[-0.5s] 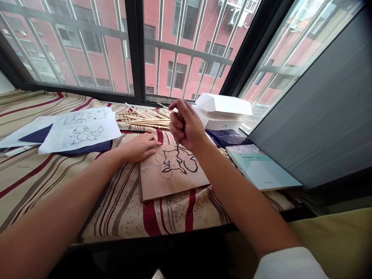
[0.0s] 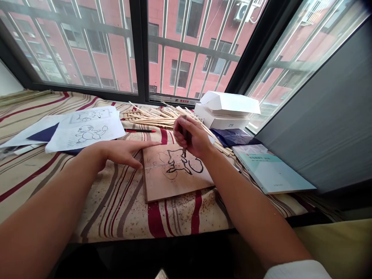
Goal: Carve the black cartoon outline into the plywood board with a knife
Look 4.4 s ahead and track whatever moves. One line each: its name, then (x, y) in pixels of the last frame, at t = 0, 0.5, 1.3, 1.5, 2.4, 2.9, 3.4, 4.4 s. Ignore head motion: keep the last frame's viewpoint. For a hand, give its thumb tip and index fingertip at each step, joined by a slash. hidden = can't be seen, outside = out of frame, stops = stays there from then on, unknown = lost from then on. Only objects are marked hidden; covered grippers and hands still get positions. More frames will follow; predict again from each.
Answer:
plywood board with cartoon outline: (176, 171) (176, 174) (170, 181) (171, 178) (158, 163) (171, 161) (170, 164) (167, 170)
slim carving knife: (185, 138) (183, 144) (186, 134) (191, 129) hidden hidden hidden (208, 124)
left hand: (141, 166)/(158, 144) (144, 170)/(165, 147) (165, 146)/(150, 154) (168, 146)/(152, 157) (147, 155)/(131, 158) (146, 168)/(134, 167) (156, 149)/(154, 143) (168, 148)/(172, 144)
right hand: (178, 115)/(178, 127) (174, 120)/(170, 130) (182, 120)/(182, 131) (187, 117)/(186, 127) (179, 137)/(180, 140) (185, 141)/(185, 139) (180, 140)/(182, 141) (209, 96)/(194, 105)

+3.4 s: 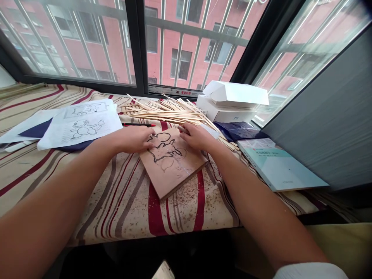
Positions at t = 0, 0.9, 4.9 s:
plywood board with cartoon outline: (171, 160) (168, 167) (165, 170)
slim carving knife: hidden (214, 116) (186, 133)
left hand: (156, 145)/(155, 138) (169, 143)/(173, 139) (170, 142)/(167, 143)
right hand: (182, 134)/(183, 136) (216, 82)/(197, 94) (183, 106)/(185, 123)

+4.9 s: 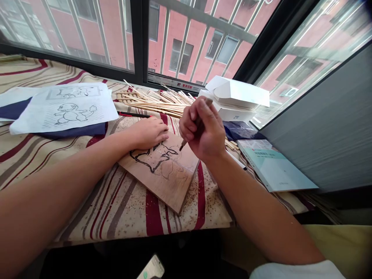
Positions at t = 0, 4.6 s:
slim carving knife: (195, 126) (175, 132)
right hand: (197, 92)/(194, 115) (158, 108)/(171, 122)

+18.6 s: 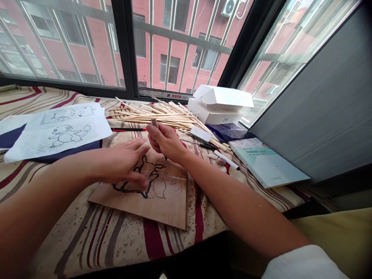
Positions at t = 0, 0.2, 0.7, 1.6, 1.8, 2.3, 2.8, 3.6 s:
plywood board with cartoon outline: (145, 184) (147, 183) (153, 184) (156, 174) (157, 176) (157, 177) (159, 176) (160, 176)
slim carving knife: (159, 139) (158, 138) (160, 131) (171, 136) (169, 136) (167, 135) (170, 130) (165, 137)
left hand: (145, 192)/(151, 154) (134, 223)/(149, 161) (136, 219)/(154, 158) (135, 203)/(163, 153) (140, 208)/(166, 155) (144, 207)/(170, 152) stops
right hand: (143, 121)/(156, 137) (139, 124)/(153, 137) (145, 122)/(155, 134) (160, 113)/(168, 131) (158, 114)/(164, 131) stops

